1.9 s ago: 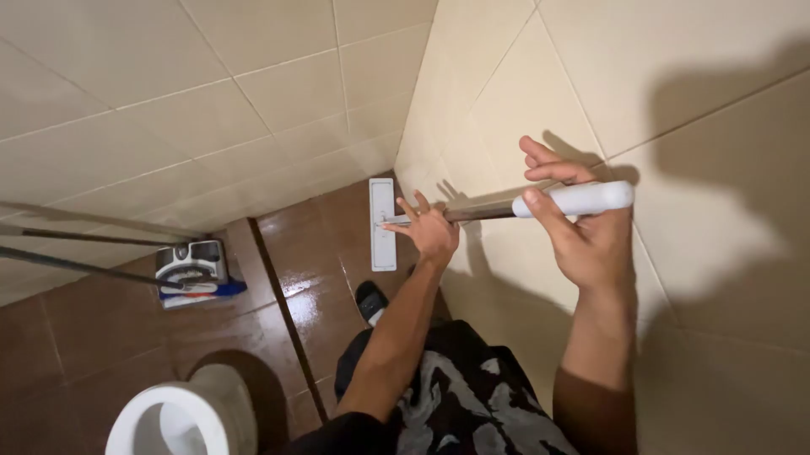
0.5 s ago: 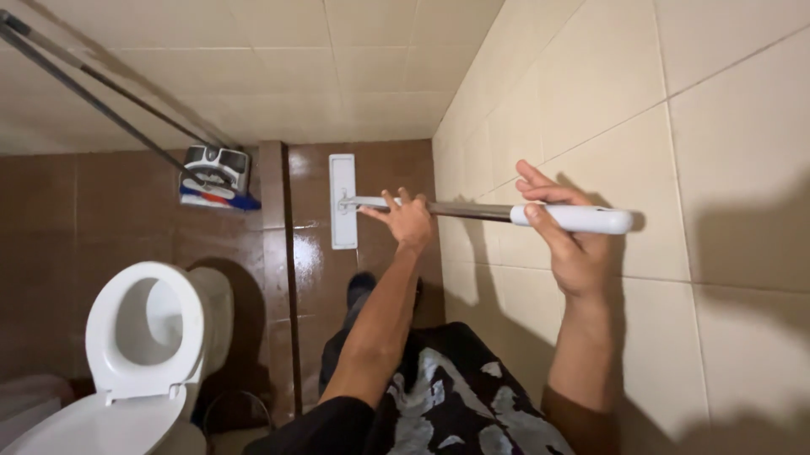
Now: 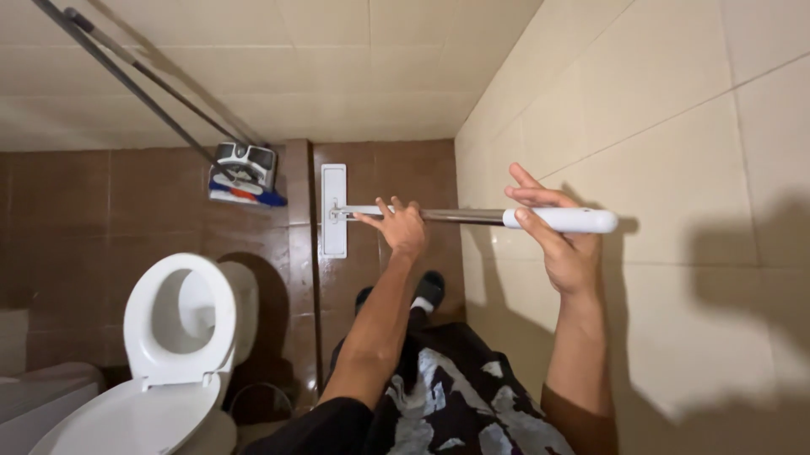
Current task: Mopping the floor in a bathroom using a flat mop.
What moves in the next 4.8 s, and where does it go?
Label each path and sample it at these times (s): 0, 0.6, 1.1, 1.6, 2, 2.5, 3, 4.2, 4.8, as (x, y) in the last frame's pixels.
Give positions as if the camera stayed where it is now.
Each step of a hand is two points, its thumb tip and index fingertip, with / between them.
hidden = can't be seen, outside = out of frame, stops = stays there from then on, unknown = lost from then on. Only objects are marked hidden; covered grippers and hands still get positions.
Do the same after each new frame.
white flat mop with metal handle: (440, 215) (399, 253) (413, 283) (441, 289) (462, 292) (476, 293) (489, 291) (517, 286) (509, 276)
left hand: (415, 218)/(411, 214) (393, 253)/(389, 235) (411, 247)/(393, 232) (428, 250)/(397, 234) (452, 253)/(420, 234) (465, 255)/(434, 229) (478, 253)/(458, 227) (501, 244)/(497, 225) (496, 240)/(492, 225)
right hand: (517, 213)/(517, 199) (446, 285)/(443, 266) (468, 332)/(482, 276) (504, 346)/(516, 285) (533, 355)/(543, 297) (541, 355)/(555, 302) (544, 363)/(548, 312) (555, 358)/(556, 345) (542, 348)/(547, 343)

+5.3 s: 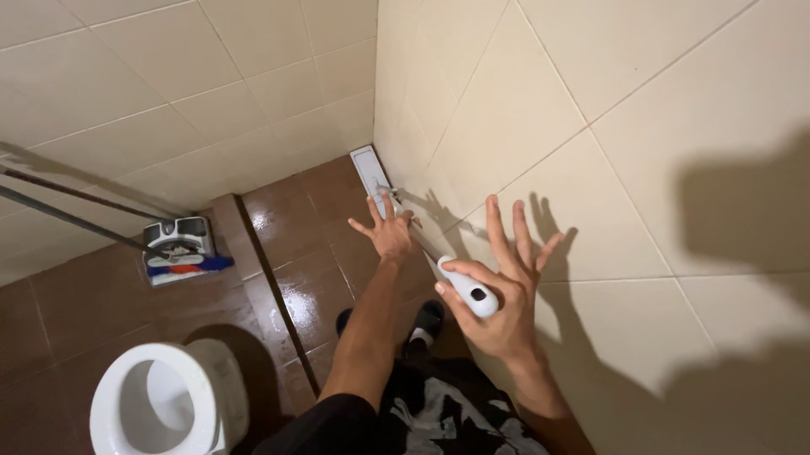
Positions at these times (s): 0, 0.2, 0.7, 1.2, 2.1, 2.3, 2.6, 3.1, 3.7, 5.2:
white flat mop with metal handle: (421, 243) (415, 245) (393, 251) (369, 257) (336, 264) (334, 264) (327, 265) (316, 270) (307, 288) (356, 310)
left hand: (409, 217)/(410, 219) (400, 225)/(403, 223) (387, 235)/(383, 233) (359, 250)/(360, 240) (329, 260)/(329, 248) (326, 262)/(327, 250) (316, 258)/(318, 255) (312, 267)/(309, 251) (315, 283)/(302, 262) (349, 300)/(336, 282)
right hand: (436, 284)/(443, 273) (433, 288)/(439, 275) (420, 300)/(421, 287) (401, 301)/(404, 287) (363, 308)/(365, 292) (359, 308)/(361, 292) (355, 307)/(357, 291) (335, 311)/(335, 298) (315, 347)/(315, 333) (400, 371)/(393, 329)

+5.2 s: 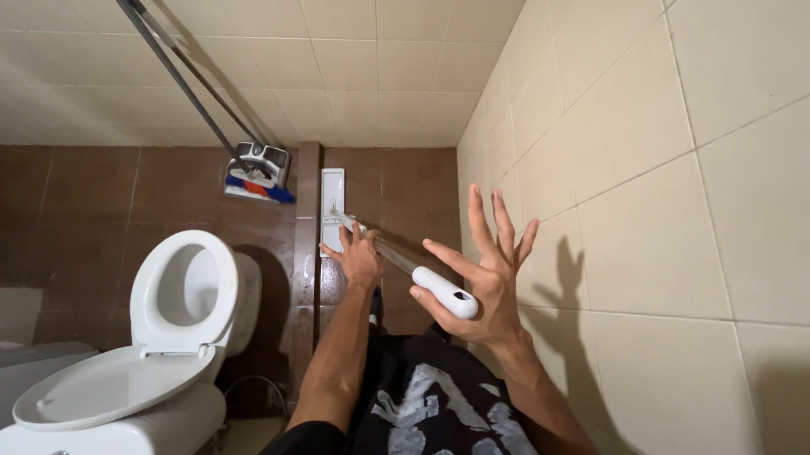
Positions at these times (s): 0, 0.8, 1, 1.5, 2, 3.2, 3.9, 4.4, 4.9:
white flat mop with metal handle: (389, 253) (400, 279) (404, 286) (396, 298) (378, 303) (358, 273) (358, 262) stops
left hand: (381, 256)/(376, 236) (388, 274)/(384, 255) (391, 283)/(386, 261) (386, 292)/(384, 272) (382, 280)/(373, 254) (362, 249)/(357, 242) (366, 244)/(361, 233) (363, 247)/(357, 237) (353, 252)/(357, 241)
right hand: (415, 290)/(425, 250) (435, 328)/(444, 282) (441, 340)/(448, 294) (435, 358)/(446, 309) (393, 366)/(388, 333) (359, 347)/(347, 329) (361, 343)/(353, 320) (345, 349)/(343, 328) (345, 350)/(351, 317)

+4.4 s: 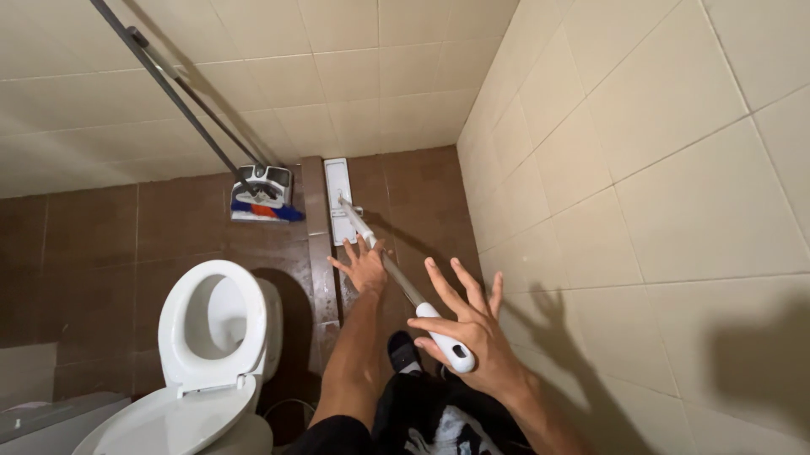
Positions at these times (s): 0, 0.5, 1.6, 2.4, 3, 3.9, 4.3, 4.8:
white flat mop with metal handle: (392, 269) (394, 270) (441, 283) (465, 292) (494, 293) (539, 290) (556, 291) (569, 293)
left hand: (389, 252)/(381, 243) (380, 258)/(382, 247) (409, 280)/(412, 265) (438, 274)/(431, 246) (461, 272)/(458, 244) (505, 273)/(507, 242) (516, 283)/(527, 250) (534, 269)/(542, 252)
right hand: (417, 349)/(412, 329) (422, 349)/(423, 317) (516, 334)/(521, 304) (546, 343)/(536, 325) (578, 347)/(569, 318) (621, 355)/(608, 329) (641, 351)/(625, 330) (639, 345)/(631, 328)

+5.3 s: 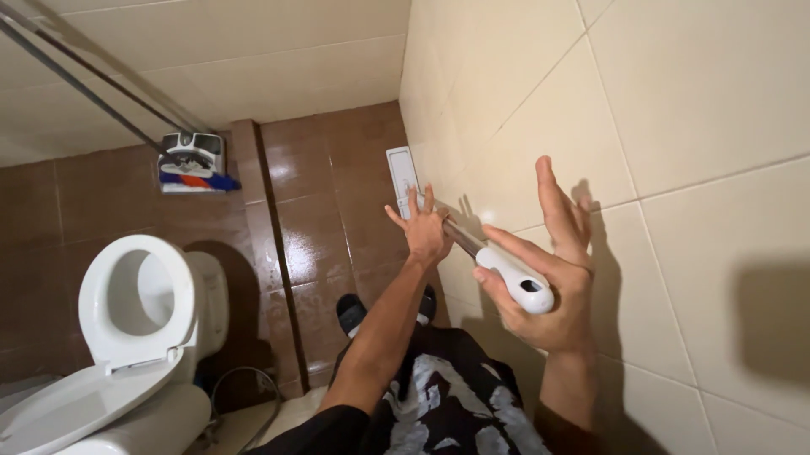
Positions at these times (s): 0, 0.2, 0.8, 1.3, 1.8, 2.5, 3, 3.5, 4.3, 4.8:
white flat mop with metal handle: (456, 234) (451, 234) (429, 234) (403, 234) (376, 240) (343, 250) (339, 227) (333, 217) (340, 205) (331, 187)
left hand: (448, 235)/(448, 218) (444, 231)/(443, 218) (427, 239)/(421, 217) (402, 239)/(396, 216) (363, 231)/(369, 218) (331, 233)/(339, 223) (337, 231)/(333, 205) (328, 219)/(327, 200) (345, 211)/(340, 197) (322, 193)/(326, 178)
right hand: (479, 276)/(488, 234) (469, 275)/(469, 242) (452, 264)/(453, 241) (433, 263)/(435, 229) (401, 284)/(389, 258) (347, 315)/(352, 304) (352, 272)/(353, 267) (346, 254)/(344, 246) (362, 242)/(374, 211) (352, 208)/(353, 187)

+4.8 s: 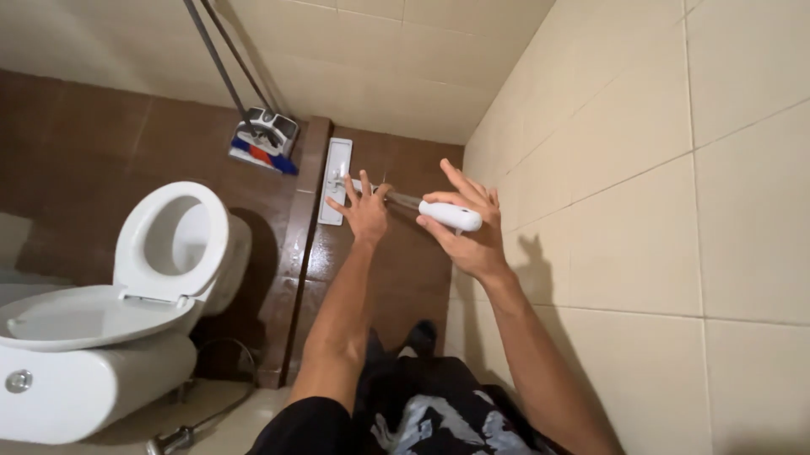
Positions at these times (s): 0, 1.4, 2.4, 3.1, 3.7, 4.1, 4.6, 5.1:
white flat mop with metal handle: (396, 198) (378, 127) (383, 102) (384, 131) (354, 162) (344, 192) (329, 202) (320, 198)
left hand: (380, 202)/(388, 189) (372, 146)/(371, 142) (372, 143)/(370, 133) (373, 170)/(369, 158) (352, 199)/(345, 187) (341, 227)/(336, 216) (336, 233)/(327, 220) (323, 213)/(311, 215)
right hand: (419, 221)/(427, 204) (389, 98)/(403, 82) (399, 36)/(411, 2) (406, 63)/(411, 52) (367, 94)/(370, 94) (354, 132)/(357, 131) (334, 139)/(331, 132) (319, 144)/(308, 139)

